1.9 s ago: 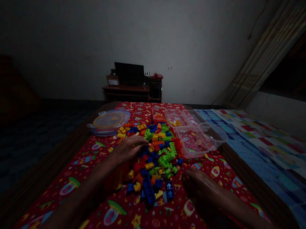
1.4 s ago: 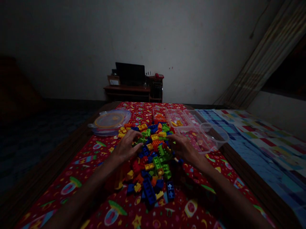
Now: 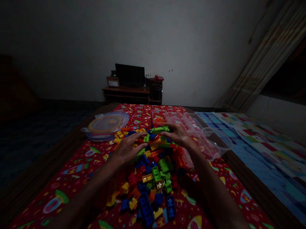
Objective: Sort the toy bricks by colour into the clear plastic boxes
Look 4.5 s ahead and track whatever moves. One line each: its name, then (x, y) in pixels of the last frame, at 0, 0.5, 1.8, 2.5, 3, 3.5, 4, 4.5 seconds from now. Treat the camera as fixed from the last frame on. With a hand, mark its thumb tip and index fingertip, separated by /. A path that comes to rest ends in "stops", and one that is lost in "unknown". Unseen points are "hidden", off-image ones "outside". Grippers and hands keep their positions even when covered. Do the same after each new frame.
green toy bricks: (160, 130) (199, 122) (199, 129) stops
small yellow bricks: hidden hidden hidden hidden (146, 148) (154, 141) (164, 139) (179, 126)
left hand: (147, 144)/(148, 135) (139, 153)/(143, 147) (139, 147)/(144, 138) (149, 152)/(152, 147) (147, 149)/(149, 139) (149, 147)/(147, 137) (148, 146)/(147, 128) (139, 141)/(140, 128)
right hand: (161, 133)/(160, 129) (199, 122)/(202, 121) (163, 137)/(162, 136) (164, 140)/(161, 132) (155, 150)/(152, 143) (153, 144)/(153, 138) (157, 143)/(158, 138) (178, 123)/(178, 119)

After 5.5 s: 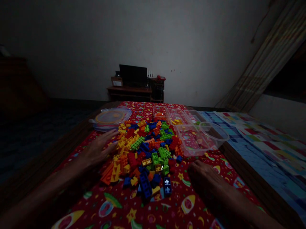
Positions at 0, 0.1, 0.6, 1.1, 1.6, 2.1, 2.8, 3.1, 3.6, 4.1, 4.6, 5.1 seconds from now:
long blue brick: (145, 185) (145, 185) (141, 188) (154, 193) stops
handful of green bricks: hidden hidden (138, 142) (145, 129) (148, 127) (150, 127) (149, 125) (151, 130) (156, 130) (167, 125) (195, 113) (196, 122)
left hand: (118, 142)/(121, 133) (103, 152)/(107, 141) (125, 183)/(119, 156) (149, 149)/(149, 133) (147, 126)/(147, 125) (153, 128)/(149, 124) (147, 131)/(150, 121) (151, 137)/(153, 126) (154, 137)/(155, 123) (159, 135)/(159, 122) (147, 127)/(150, 125) (138, 129)/(140, 126)
right hand: (198, 177)/(186, 170) (189, 175)/(179, 171) (153, 185)/(147, 180) (156, 138)/(154, 137) (166, 126)/(162, 126) (168, 132)/(162, 128) (165, 134)/(162, 126) (163, 134)/(159, 127) (163, 129)/(158, 123) (165, 126)/(163, 114) (197, 115)/(195, 112) (186, 110)/(185, 108)

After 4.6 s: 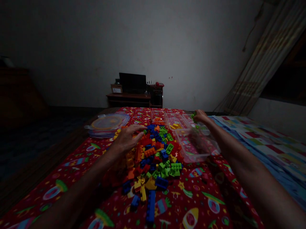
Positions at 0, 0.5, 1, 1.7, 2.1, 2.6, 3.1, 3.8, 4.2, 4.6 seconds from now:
handful of green bricks: (194, 116) (195, 124) stops
red toy bricks: hidden hidden hidden (146, 138) (154, 137) (186, 128) (188, 134) (192, 142) stops
left hand: (144, 132)/(147, 130) (135, 135)/(137, 131) (134, 147)/(142, 140) (141, 142)/(146, 139) (153, 140)/(152, 140) (145, 151)/(149, 144) (143, 150)/(144, 148) (144, 137)/(140, 138) (148, 138)/(145, 138) (144, 136)/(143, 135)
right hand: (196, 118)/(194, 116) (184, 114)/(184, 112) (148, 148)/(138, 144) (158, 138)/(155, 132) (151, 141)/(149, 135) (185, 131)/(182, 129) (168, 135)/(165, 136) (159, 140)/(159, 139) (147, 142)/(148, 131) (153, 140)/(150, 130)

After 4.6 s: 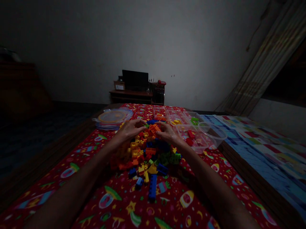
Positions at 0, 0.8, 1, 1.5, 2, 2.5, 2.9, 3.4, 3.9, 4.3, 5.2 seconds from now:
handful of orange bricks: (154, 129) (168, 126) (167, 114) (160, 116) stops
handful of orange bricks: hidden hidden hidden hidden hidden hidden (150, 142) (150, 145) (152, 143) (153, 142) (161, 128)
left hand: (147, 128)/(146, 127) (138, 136)/(143, 130) (141, 132)/(143, 129) (127, 125)/(129, 125) (136, 131)/(141, 129) (141, 130)/(145, 126) (143, 131)/(145, 130) (143, 132)/(145, 129) (143, 133)/(143, 130) (145, 127)/(143, 124) (157, 137)/(160, 123)
right hand: (155, 133)/(153, 124) (166, 127)/(164, 122) (167, 118)/(165, 116) (158, 110)/(159, 113) (160, 125)/(158, 125) (155, 126)/(161, 129) (153, 136)/(153, 136) (153, 150)/(146, 143) (150, 157)/(147, 143) (155, 148)/(148, 139) (153, 132)/(154, 125)

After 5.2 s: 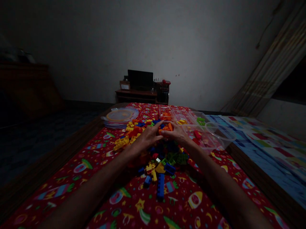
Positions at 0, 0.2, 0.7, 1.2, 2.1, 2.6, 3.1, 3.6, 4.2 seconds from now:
handful of orange bricks: (168, 128) (170, 127) (176, 105) (167, 115) stops
long yellow bricks: hidden hidden hidden hidden hidden (149, 136) (160, 134) (160, 131) (168, 125)
left hand: (165, 137)/(167, 122) (166, 137)/(167, 122) (153, 123)/(156, 122) (148, 121)/(152, 121) (120, 154)/(116, 135) (145, 159)/(139, 134) (160, 138)/(158, 125) (160, 129)/(160, 127) (153, 135)/(155, 127)
right hand: (161, 131)/(161, 124) (162, 131)/(162, 124) (171, 109)/(172, 105) (171, 106)/(170, 102) (155, 154)/(151, 139) (157, 152)/(153, 144) (170, 133)/(169, 136) (166, 137)/(162, 133) (173, 128)/(170, 122)

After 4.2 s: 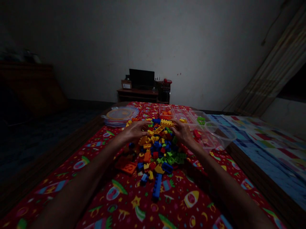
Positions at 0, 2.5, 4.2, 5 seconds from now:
long yellow bricks: (166, 123) (182, 120) stops
handful of yellow bricks: hidden (143, 133) hidden (185, 119)
left hand: (151, 134)/(153, 126) (125, 138)/(126, 136) (143, 121)/(146, 116) (170, 172)/(178, 150)
right hand: (171, 127)/(169, 121) (150, 130)/(145, 125) unknown

